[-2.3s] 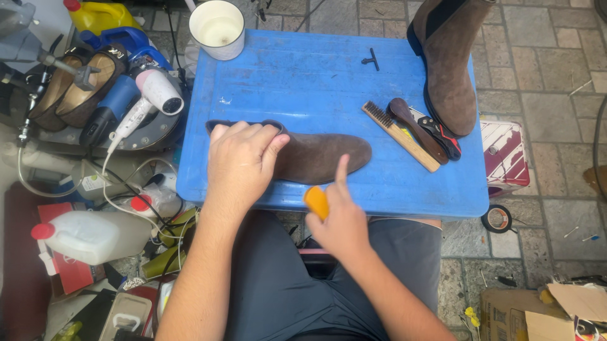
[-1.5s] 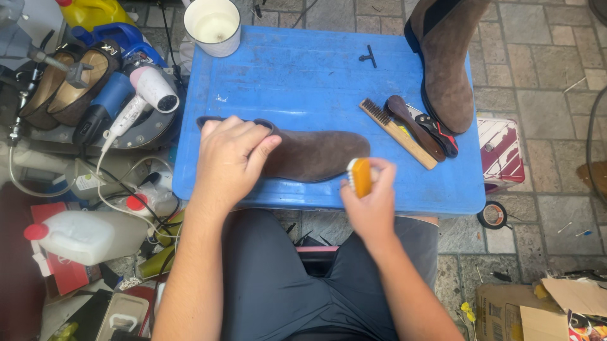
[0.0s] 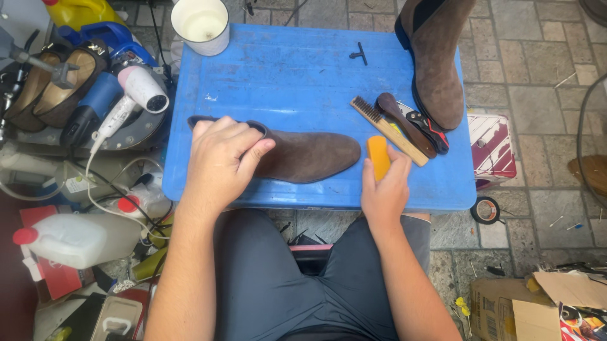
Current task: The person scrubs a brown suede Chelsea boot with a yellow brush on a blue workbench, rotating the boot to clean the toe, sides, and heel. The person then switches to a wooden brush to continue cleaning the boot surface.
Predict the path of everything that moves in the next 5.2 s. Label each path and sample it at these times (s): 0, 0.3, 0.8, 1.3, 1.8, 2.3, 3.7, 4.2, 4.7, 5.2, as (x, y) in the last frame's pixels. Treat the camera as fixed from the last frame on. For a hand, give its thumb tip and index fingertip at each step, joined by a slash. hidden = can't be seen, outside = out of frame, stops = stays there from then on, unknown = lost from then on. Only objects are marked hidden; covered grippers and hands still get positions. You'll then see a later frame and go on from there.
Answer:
brown suede Chelsea boot: (285, 155) (282, 156) (285, 155) (299, 135) (293, 112) (293, 112) (301, 111) (302, 113) (304, 111) (305, 116)
yellow brush with white bristles: (379, 158) (358, 164) (350, 168) (368, 177) (376, 173) (375, 170) (289, 122) (296, 112) (290, 139) (321, 102)
left hand: (271, 143)/(259, 148) (270, 141)/(258, 147) (274, 138)/(262, 143) (293, 111)/(289, 105) (260, 119)/(253, 94) (342, 185)/(271, 158) (280, 201)/(249, 149) (278, 200)/(251, 149) (281, 200)/(251, 147) (298, 195)/(268, 150)
right hand: (365, 163)/(386, 149) (339, 170)/(364, 155) (337, 172)/(358, 159) (364, 184)/(371, 161) (380, 179)/(381, 159) (378, 175)/(381, 155) (291, 137)/(286, 118) (302, 128)/(298, 108) (290, 154)/(281, 136) (325, 116)/(326, 99)

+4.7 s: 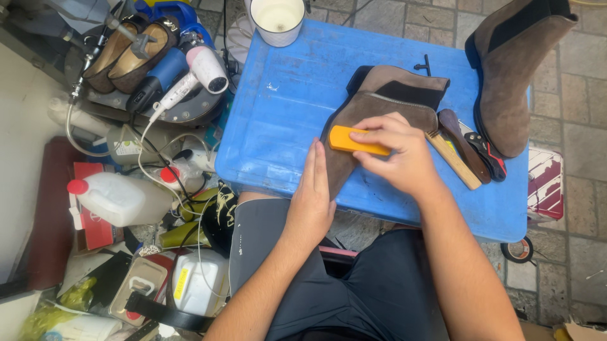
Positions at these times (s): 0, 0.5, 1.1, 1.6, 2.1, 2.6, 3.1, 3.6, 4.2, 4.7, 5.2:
brown suede Chelsea boot: (377, 116) (375, 121) (384, 123) (384, 122) (377, 128) (394, 130) (402, 127) stops
yellow brush with white bristles: (358, 141) (396, 109) (368, 183) (375, 154) (413, 140) (456, 220) (456, 202) stops
left hand: (331, 200)/(316, 142) (349, 199)/(332, 149) (355, 194)/(328, 147) (354, 196)/(329, 149) (356, 195)/(325, 153) (410, 213)/(399, 201) (408, 213)/(406, 215) (415, 200)/(358, 130) (379, 149)/(364, 133) (408, 173)/(365, 136) (424, 188)/(368, 133)
right hand: (354, 156)/(350, 137) (396, 124)/(403, 107) (364, 195)/(361, 176) (371, 170)/(372, 154) (406, 151)/(418, 129) (441, 232)/(441, 211) (422, 210)/(443, 198) (426, 210)/(444, 194) stops

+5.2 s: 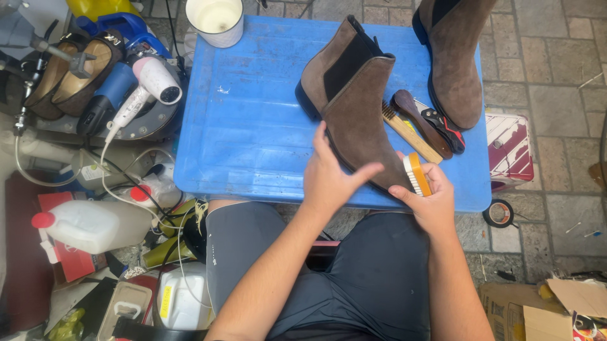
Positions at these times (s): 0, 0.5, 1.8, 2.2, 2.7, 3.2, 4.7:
brown suede Chelsea boot: (357, 111) (356, 112) (331, 140) (316, 145) (302, 135) (299, 134) (322, 99)
yellow brush with white bristles: (417, 176) (416, 174) (413, 164) (401, 157) (391, 175) stops
left hand: (381, 169)/(320, 122) (358, 152)/(322, 128) (308, 115)/(286, 64) (288, 112)/(271, 105) (267, 99)/(256, 97) (264, 100)/(255, 98) (290, 138)/(297, 128)
right hand: (392, 188)/(406, 171) (392, 187)/(406, 169) (395, 173)/(409, 167) (390, 167)/(411, 149) (332, 191)/(354, 139) (329, 176)/(340, 139) (312, 178)/(351, 130)

